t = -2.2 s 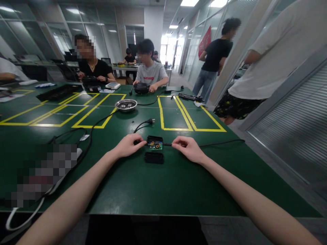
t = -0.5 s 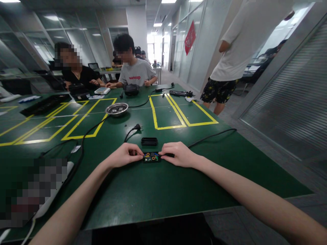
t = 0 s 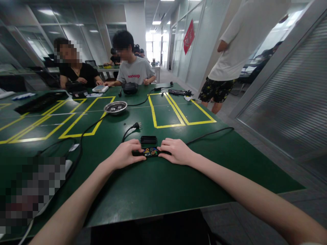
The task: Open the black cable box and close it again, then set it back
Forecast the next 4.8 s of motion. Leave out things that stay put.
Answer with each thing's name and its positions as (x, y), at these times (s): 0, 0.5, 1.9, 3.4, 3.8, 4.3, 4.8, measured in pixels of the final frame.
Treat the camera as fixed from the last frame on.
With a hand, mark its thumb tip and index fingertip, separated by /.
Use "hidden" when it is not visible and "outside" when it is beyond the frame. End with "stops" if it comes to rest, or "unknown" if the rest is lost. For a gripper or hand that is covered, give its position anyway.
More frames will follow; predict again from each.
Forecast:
black cable box lid: (149, 140) (148, 140) (147, 140) (148, 149) (148, 151) stops
left hand: (145, 159)/(140, 157) (145, 154)/(145, 143) (150, 157)/(150, 144) (151, 159)/(150, 147) (150, 159)/(150, 149) (153, 155)/(153, 148) (152, 158)/(151, 148)
right hand: (159, 156)/(159, 153) (157, 155)/(157, 151) (155, 150)/(153, 146) (158, 153)/(157, 151) (159, 157)/(157, 155) (158, 157)/(152, 148) (156, 158)/(150, 147)

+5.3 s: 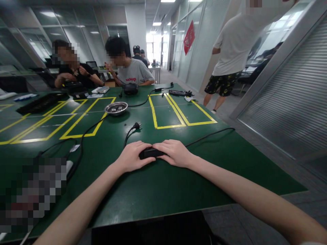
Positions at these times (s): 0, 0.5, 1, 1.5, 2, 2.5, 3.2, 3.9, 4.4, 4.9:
black cable box lid: (151, 151) (155, 150) (156, 151) (154, 150) (155, 151) (153, 152) (159, 150) (160, 152) (162, 148) (208, 109)
black cable box base: (151, 155) (155, 155) (156, 154) (154, 153) (155, 155) (153, 157) (159, 154) (160, 157) (161, 153) (208, 112)
left hand: (154, 157)/(152, 150) (155, 157)/(149, 151) (155, 156)/(151, 152) (155, 156)/(152, 151) (154, 158)/(150, 153) (156, 161)/(156, 147) (157, 156)/(157, 146) (153, 157)/(155, 149) (153, 154)/(158, 141) (152, 152)/(156, 143)
right hand: (157, 156)/(152, 150) (159, 159)/(154, 148) (158, 156)/(157, 151) (157, 156)/(154, 150) (158, 157)/(153, 149) (158, 154)/(155, 150) (160, 156)/(158, 149) (160, 160)/(157, 152) (161, 153)/(161, 149) (204, 112)/(207, 112)

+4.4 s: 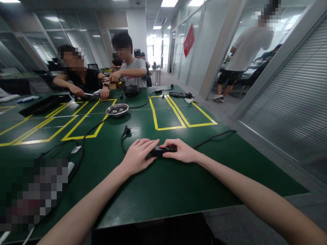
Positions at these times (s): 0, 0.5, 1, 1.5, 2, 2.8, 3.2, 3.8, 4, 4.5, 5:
green circuit board with black power cable: hidden hidden hidden hidden (203, 124) (205, 122) (207, 123) (160, 164) (160, 161) (165, 154) (153, 158)
black cable box lid: (162, 150) (209, 111) (206, 122) (204, 122) (207, 119) (207, 121) (207, 122) (158, 159) (159, 157) (155, 148) (154, 146)
black cable box base: (161, 154) (208, 114) (206, 124) (203, 124) (203, 126) (204, 125) (204, 125) (159, 168) (158, 166) (154, 163) (154, 163)
left hand: (154, 155)/(159, 143) (153, 153)/(156, 145) (153, 155)/(157, 147) (154, 156)/(158, 149) (154, 157)/(158, 151) (154, 157)/(158, 152) (154, 157)/(158, 152) (164, 173)/(161, 159) (165, 174)/(160, 161) (157, 166)/(158, 149) (157, 165)/(158, 149)
right hand: (162, 154)/(161, 150) (204, 113)/(208, 113) (202, 124)/(205, 121) (202, 125)/(203, 122) (210, 119)/(210, 121) (201, 123)/(206, 123) (204, 124)/(210, 123) (159, 167)/(156, 161) (159, 167)/(156, 161) (167, 159)/(165, 150) (159, 155)/(158, 157)

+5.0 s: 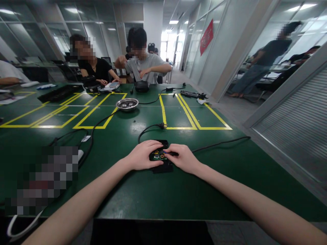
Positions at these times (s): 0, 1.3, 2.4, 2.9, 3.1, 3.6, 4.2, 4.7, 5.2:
black cable box base: (162, 167) (162, 167) (162, 167) (162, 167) (159, 163) (159, 160) (159, 155) stops
left hand: (162, 163)/(165, 148) (156, 151)/(154, 146) (153, 162)/(150, 161) (151, 161)/(149, 160) (151, 161)/(147, 161) (151, 157)/(146, 158) (151, 150)/(147, 155) (149, 147)/(153, 137) (152, 148)/(155, 145)
right hand: (165, 154)/(164, 156) (169, 152)/(169, 152) (167, 155)/(168, 159) (168, 159)/(168, 160) (168, 159)/(171, 163) (169, 159)/(170, 159) (168, 152)/(166, 151) (167, 149)/(161, 146) (167, 148)/(163, 145)

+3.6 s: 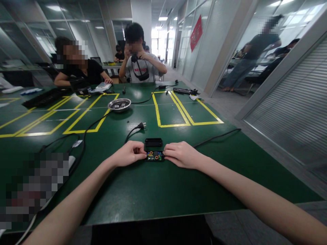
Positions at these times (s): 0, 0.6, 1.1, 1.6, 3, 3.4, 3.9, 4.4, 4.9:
black cable box lid: (154, 142) (154, 142) (155, 143) (155, 146) (155, 151) (157, 152) stops
black cable box base: (155, 159) (155, 154) (155, 155) (155, 155) (155, 156) (157, 156) (159, 153) stops
left hand: (147, 156)/(142, 158) (146, 150)/(143, 155) (145, 147)/(149, 136) (147, 148)/(150, 145) (152, 156)/(154, 150) (154, 159)/(151, 153) (156, 156)/(152, 152) (158, 158)/(155, 152) (160, 157)/(157, 153)
right hand: (165, 157)/(166, 157) (164, 150)/(161, 149) (162, 148)/(157, 145) (163, 146)/(158, 144) (161, 160)/(154, 148) (161, 160)/(157, 150) (160, 157)/(161, 151) (159, 157)/(158, 151) (161, 157)/(156, 148)

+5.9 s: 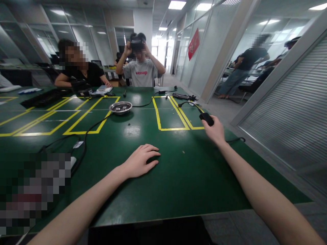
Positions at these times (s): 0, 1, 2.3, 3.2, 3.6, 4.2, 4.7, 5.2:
green circuit board with black power cable: hidden (204, 125) (214, 124) (159, 163) (161, 161) (162, 158) (156, 157) (156, 157)
black cable box lid: (207, 118) (206, 123) (209, 125) (156, 157) (159, 148) (159, 149) (156, 147) (156, 148)
black cable box base: (206, 120) (203, 127) (159, 171) stops
left hand: (158, 162)/(161, 157) (157, 162)/(161, 158) (157, 162)/(161, 158) (160, 166)/(161, 154) (159, 176)/(161, 156) (158, 170)/(154, 156) (156, 167)/(157, 152) (155, 163)/(154, 155)
right hand: (203, 121)/(207, 117) (206, 122)/(207, 124) (208, 124)/(211, 121) (162, 169)/(153, 159) (165, 164)/(158, 157) (170, 152)/(175, 156) (166, 151)/(171, 156) (163, 156)/(168, 158)

